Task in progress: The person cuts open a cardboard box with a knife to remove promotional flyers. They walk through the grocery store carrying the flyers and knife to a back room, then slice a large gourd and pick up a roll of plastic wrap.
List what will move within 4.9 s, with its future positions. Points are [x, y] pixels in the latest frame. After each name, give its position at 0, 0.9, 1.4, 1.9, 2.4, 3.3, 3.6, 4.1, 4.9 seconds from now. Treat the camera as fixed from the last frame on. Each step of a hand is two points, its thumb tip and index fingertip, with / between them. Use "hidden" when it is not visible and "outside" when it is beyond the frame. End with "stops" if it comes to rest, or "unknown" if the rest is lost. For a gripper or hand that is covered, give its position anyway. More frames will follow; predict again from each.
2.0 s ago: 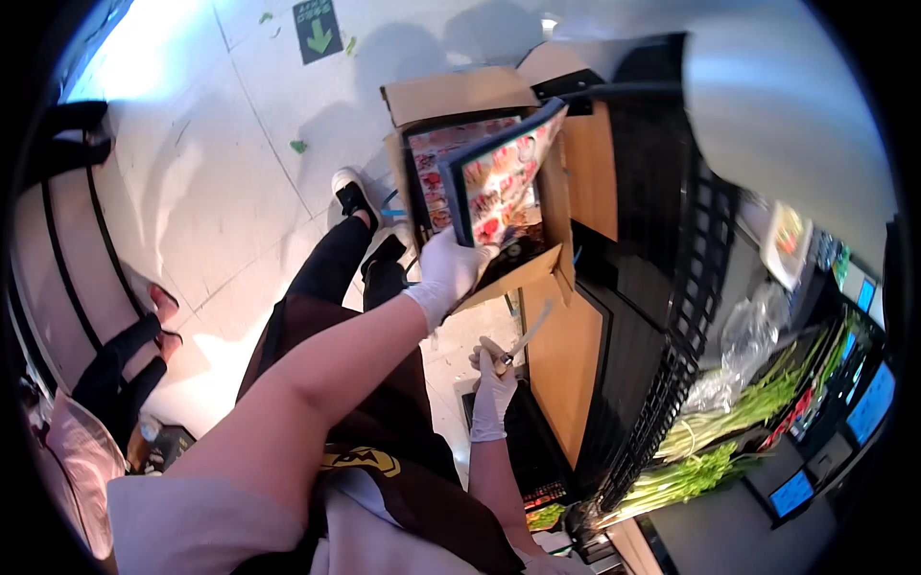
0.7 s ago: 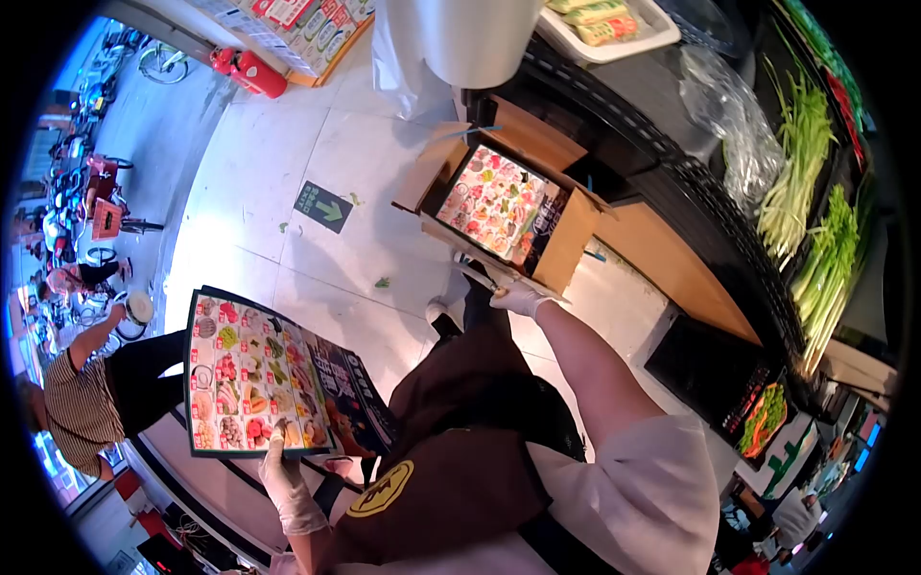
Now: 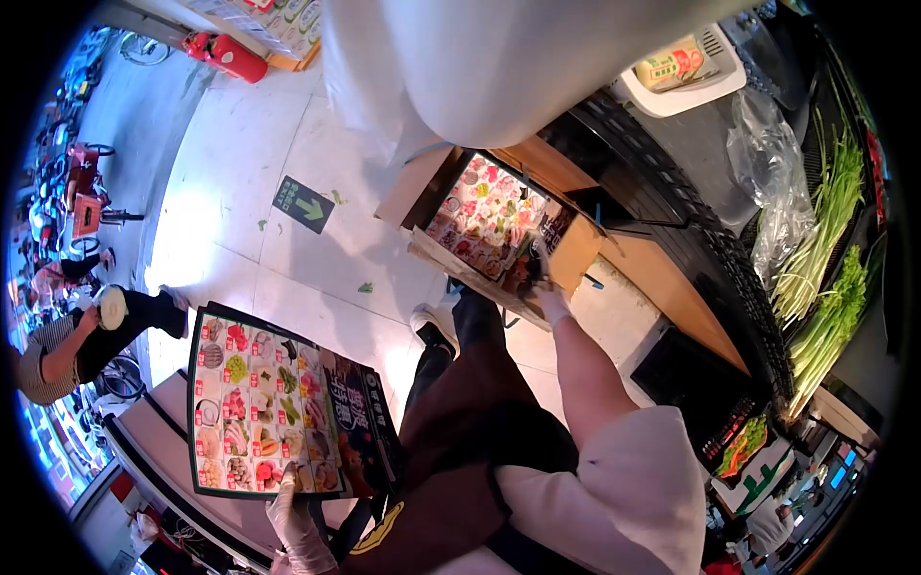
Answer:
stack of colorful flyers: [288, 411] [284, 446] [283, 409] [211, 223] outside hidden hidden hidden hidden
curved knife with wooden handle: [534, 269] [434, 266] [313, 267] [329, 129] outside hidden hidden hidden [794, 21]
cardboard box: [497, 230] [554, 215] [554, 215] [554, 215] [554, 215] hidden hidden hidden hidden
left hand: [287, 479]/[285, 466] [295, 516]/[285, 486] [264, 498]/[255, 468] [151, 263]/[173, 248] outside unknown
right hand: [534, 284]/[535, 282] [445, 302]/[446, 297] [325, 270]/[333, 287] [312, 166]/[323, 187] outside unknown

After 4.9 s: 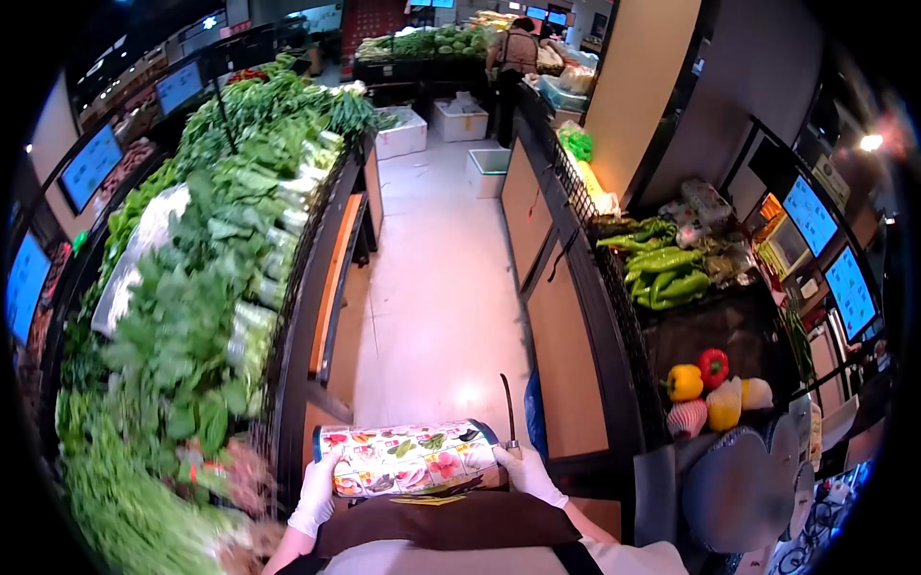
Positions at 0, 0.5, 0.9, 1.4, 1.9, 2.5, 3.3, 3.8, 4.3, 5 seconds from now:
stack of colorful flyers: [409, 459] [440, 242] [454, 163] [450, 109] [417, 86] [364, 75] [294, 81] [267, 85] [249, 94] [204, 106]
curved knife with wooden handle: [511, 421] [511, 231] [504, 155] [490, 107] [438, 77] [379, 66] [305, 72] [273, 79] [256, 85] [211, 99]
left hand: [340, 450]/[351, 453] [393, 231]/[398, 243] [421, 156]/[424, 166] [428, 103]/[430, 111] [399, 88]/[403, 92] [353, 77]/[356, 81] [287, 80]/[289, 84] [264, 85]/[266, 90] [241, 99]/[245, 102] [198, 107]/[198, 111]
right hand: [496, 449]/[492, 455] [500, 243]/[497, 249] [496, 160]/[494, 165] [484, 111]/[483, 115] [437, 80]/[438, 82] [380, 69]/[381, 70] [308, 74]/[308, 76] [276, 79]/[278, 80] [257, 86]/[259, 86] [212, 100]/[213, 101]

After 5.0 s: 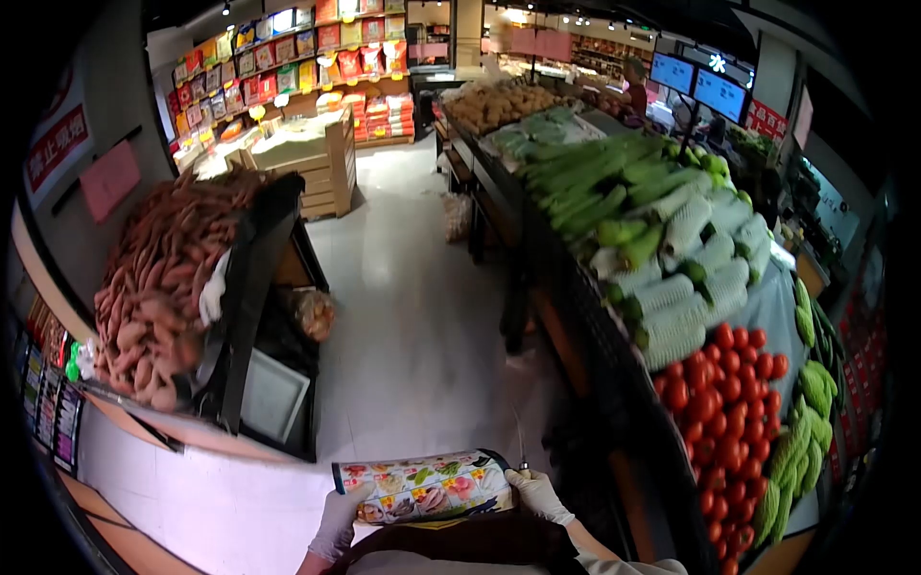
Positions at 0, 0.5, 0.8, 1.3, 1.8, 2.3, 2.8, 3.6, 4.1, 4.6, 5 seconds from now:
stack of colorful flyers: [424, 489] [402, 287] [393, 201] [392, 142] [392, 131] [384, 123] [388, 115] [387, 121] [390, 129] [409, 164] [419, 190]
curved knife with wooden handle: [522, 453] [456, 258] [443, 198] [427, 134] [417, 127] hidden hidden [403, 140] [404, 161] [384, 195] [380, 210]
curved knife with wooden handle: hidden hidden hidden hidden hidden hidden hidden [408, 140] [408, 160] [391, 197] [380, 213]
left hand: [368, 488]/[371, 485] [359, 292]/[360, 296] [361, 204]/[364, 202] [370, 149]/[368, 151] [373, 131]/[371, 134] [376, 117]/[374, 119] [387, 113]/[386, 116] [391, 110]/[391, 113] [389, 120]/[390, 124] [401, 144]/[409, 150] [429, 173]/[434, 183]
right hand: [508, 472]/[508, 480] [448, 272]/[448, 282] [434, 205]/[433, 212] [422, 137]/[421, 143] [414, 128]/[414, 133] [447, 155]/[449, 160] [458, 160]/[461, 164] [397, 142]/[398, 143] [397, 160]/[394, 162] [382, 191]/[382, 194] [381, 205]/[382, 208]

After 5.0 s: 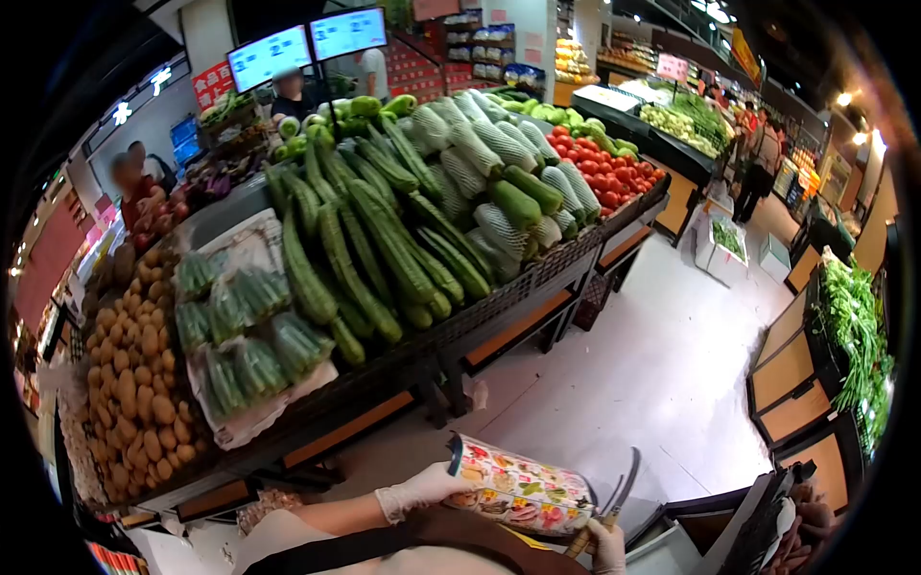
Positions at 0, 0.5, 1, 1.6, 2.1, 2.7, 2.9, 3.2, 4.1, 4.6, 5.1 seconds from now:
stack of colorful flyers: [521, 489] [676, 363] [712, 270] [726, 219] [719, 197] [685, 156] [667, 142] [652, 136] [575, 98] [540, 94] [509, 89]
curved knife with wooden handle: [606, 509] [728, 387] [749, 284] [754, 232] [740, 200] hidden hidden hidden hidden hidden hidden
curved knife with wooden handle: [625, 492] [739, 377] [754, 276] [757, 227] [740, 195] [696, 150] [678, 140] [655, 128] [580, 93] [544, 88] [510, 83]
left hand: [481, 487]/[478, 479] [655, 349]/[647, 354] [696, 257]/[691, 263] [717, 209]/[711, 216] [710, 191]/[706, 196] [677, 154]/[674, 160] [666, 143]/[663, 148] [648, 136]/[646, 143] [578, 102]/[575, 106] [541, 97]/[539, 102] [508, 90]/[506, 95]
right hand: [592, 519]/[586, 520] [717, 394]/[713, 397] [743, 287]/[740, 294] [750, 235]/[749, 237] [739, 204]/[738, 206] [698, 156]/[698, 158] [682, 144]/[681, 147] [660, 132]/[660, 136] [585, 95]/[585, 98] [549, 89]/[549, 92] [515, 84]/[515, 86]

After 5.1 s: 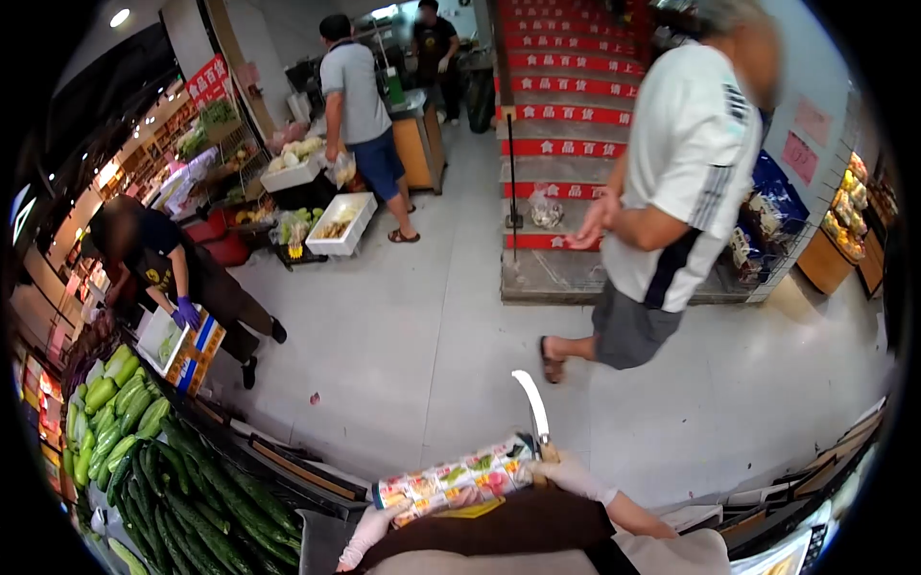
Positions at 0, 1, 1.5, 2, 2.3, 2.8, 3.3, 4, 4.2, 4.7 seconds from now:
stack of colorful flyers: [455, 482] [402, 232] [404, 175] [426, 126] [434, 99] [454, 80] [460, 68] [454, 56] [451, 58] [437, 51]
curved knife with wooden handle: [540, 421] [453, 197] [447, 155] [463, 113] [465, 90] [481, 73] [484, 62] [471, 53] [466, 53] [454, 49]
left hand: [406, 501]/[405, 494] [371, 254]/[373, 261] [378, 186]/[379, 194] [409, 128]/[409, 136] [416, 104]/[417, 109] [441, 81]/[440, 86] [450, 67]/[449, 73] [446, 56]/[446, 60] [442, 59]/[442, 63] [429, 51]/[429, 54]
right hand: [528, 465]/[524, 466] [445, 217]/[446, 225] [437, 165]/[436, 171] [453, 120]/[452, 123] [454, 96]/[452, 98] [472, 78]/[472, 79] [476, 66]/[476, 68] [468, 53]/[469, 56] [464, 54]/[464, 56] [450, 49]/[450, 52]

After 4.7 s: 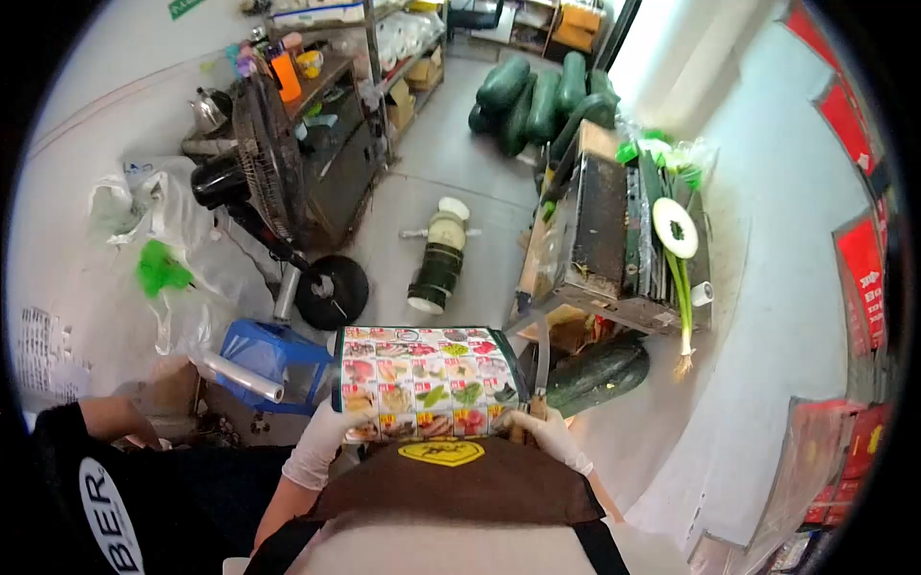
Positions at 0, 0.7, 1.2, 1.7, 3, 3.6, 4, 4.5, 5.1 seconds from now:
stack of colorful flyers: [427, 384] [435, 175] [434, 93] [431, 37] hidden hidden hidden hidden outside
curved knife with wooden handle: hidden [514, 173] [493, 81] [459, 20] [329, 91] [311, 112] [329, 104] [315, 65] hidden
curved knife with wooden handle: [543, 371] [522, 156] [496, 65] [460, 14] [323, 89] [306, 110] [333, 95] [309, 64] hidden
dark worn drawer: [340, 180] [340, 180] [340, 180] [340, 180] [340, 180] [302, 138] [301, 96] [297, 89] [306, 81]
left hand: [372, 410]/[373, 396] [391, 175]/[389, 182] [410, 101]/[400, 111] [440, 41]/[432, 53] unknown
right hand: [513, 413]/[510, 416] [505, 185]/[502, 195] [492, 88]/[491, 95] [465, 26]/[468, 30] [339, 83]/[334, 88] [321, 103]/[316, 106] [344, 90]/[340, 96] [342, 65]/[324, 73] [328, 71]/[329, 79]

